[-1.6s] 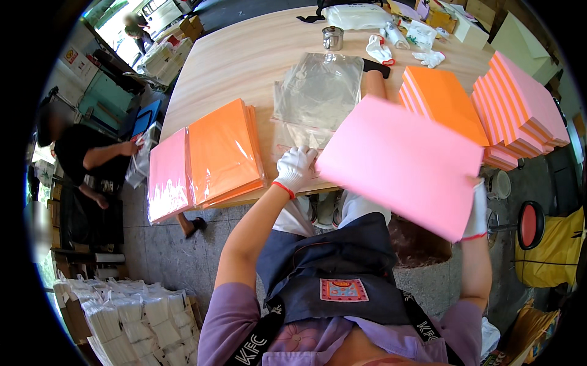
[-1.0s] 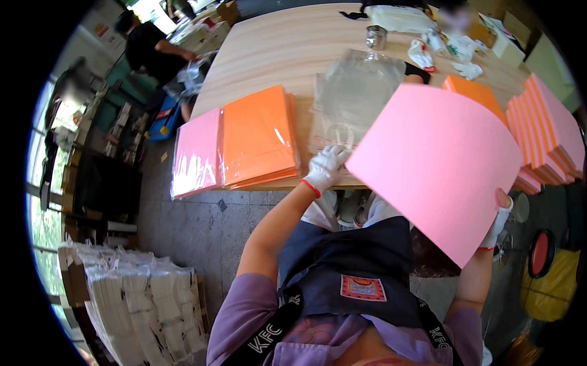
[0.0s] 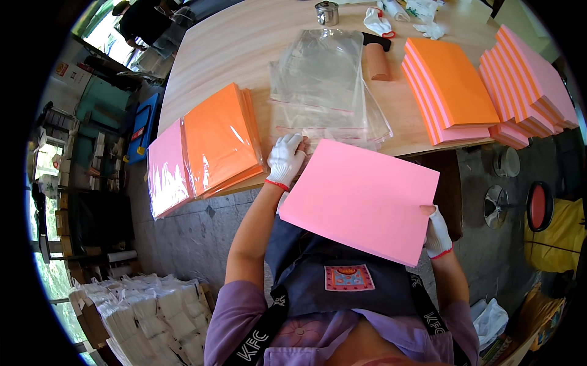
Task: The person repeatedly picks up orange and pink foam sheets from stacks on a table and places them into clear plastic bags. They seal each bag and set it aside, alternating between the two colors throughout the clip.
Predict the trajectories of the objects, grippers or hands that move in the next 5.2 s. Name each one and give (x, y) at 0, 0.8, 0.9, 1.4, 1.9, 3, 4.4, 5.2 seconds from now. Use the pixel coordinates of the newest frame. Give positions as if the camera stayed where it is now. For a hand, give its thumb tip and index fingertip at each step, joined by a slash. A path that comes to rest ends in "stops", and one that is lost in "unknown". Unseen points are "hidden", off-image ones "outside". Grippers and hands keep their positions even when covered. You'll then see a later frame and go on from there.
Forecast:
pink foam sheet bundle: (362, 199) (379, 166) (377, 166) (358, 156) (349, 128) (334, 120) (354, 122) (366, 124)
clear plastic bag: (330, 112) (317, 105) (313, 106) (323, 123) (349, 134) (336, 130) (356, 132) (366, 128)
left hand: (302, 145)/(302, 142) (312, 157)/(321, 141) (320, 164)/(318, 146) (329, 169)/(340, 167) (344, 195)/(349, 196) (315, 199)/(321, 200) (304, 201)/(303, 194) (312, 194)/(314, 187)
right hand: (423, 207)/(409, 198) (419, 196)/(412, 190) (419, 197)/(411, 189) (400, 187)/(394, 177) (368, 165)/(365, 163) (323, 204)/(330, 198) (453, 219)/(456, 216) (390, 177)/(391, 173)

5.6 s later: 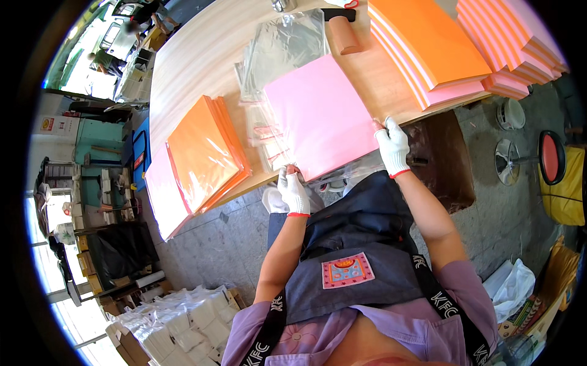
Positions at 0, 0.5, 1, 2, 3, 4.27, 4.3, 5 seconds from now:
pink foam sheet bundle: (321, 115) (321, 113) (309, 100) (173, 190) (162, 197) stops
clear plastic bag: (321, 116) (321, 113) (309, 100) (173, 190) (162, 197) stops
left hand: (289, 164)/(295, 170) (297, 164)/(297, 160) (268, 141)/(269, 126) (165, 231)/(167, 226) (304, 117)/(290, 100) (296, 117)/(285, 106) stops
right hand: (375, 123)/(381, 129) (378, 120)/(382, 117) (370, 100)/(364, 98) outside (395, 211)/(382, 176) (450, 84)/(460, 72) stops

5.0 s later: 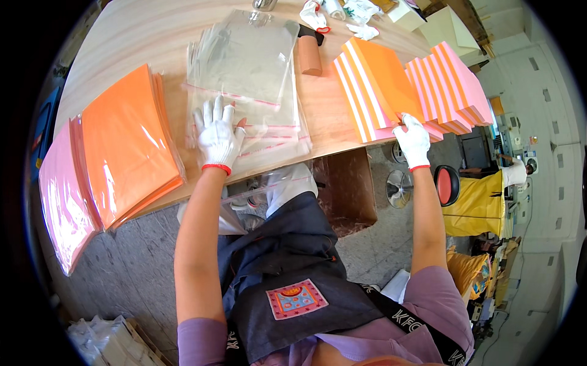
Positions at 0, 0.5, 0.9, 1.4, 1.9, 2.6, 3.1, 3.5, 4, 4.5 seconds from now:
orange foam sheet bundle: (386, 81) (391, 82) (393, 82) (391, 82) (379, 77) (351, 155) (313, 177) (314, 155) (303, 160) (281, 145)
clear plastic bag: hidden hidden hidden hidden (254, 117) (250, 107) (259, 101) (246, 102) (246, 104) (273, 138)
left hand: (238, 123)/(231, 106) (322, 112)/(320, 92) (386, 103)/(388, 118) (394, 99)/(388, 107) (301, 185)/(303, 156) (240, 158)/(235, 145) (224, 152)/(222, 144) (225, 145)/(232, 135) (257, 163)/(239, 152) (266, 196)/(269, 192)
right hand: (394, 125)/(403, 115) (398, 123)/(405, 118) (388, 123)/(396, 111) (416, 126)/(398, 121) (408, 105)/(398, 101) (404, 184)/(394, 172) (362, 183)/(349, 173) (358, 178)/(349, 172) (347, 188)/(338, 181) (307, 188)/(301, 184)

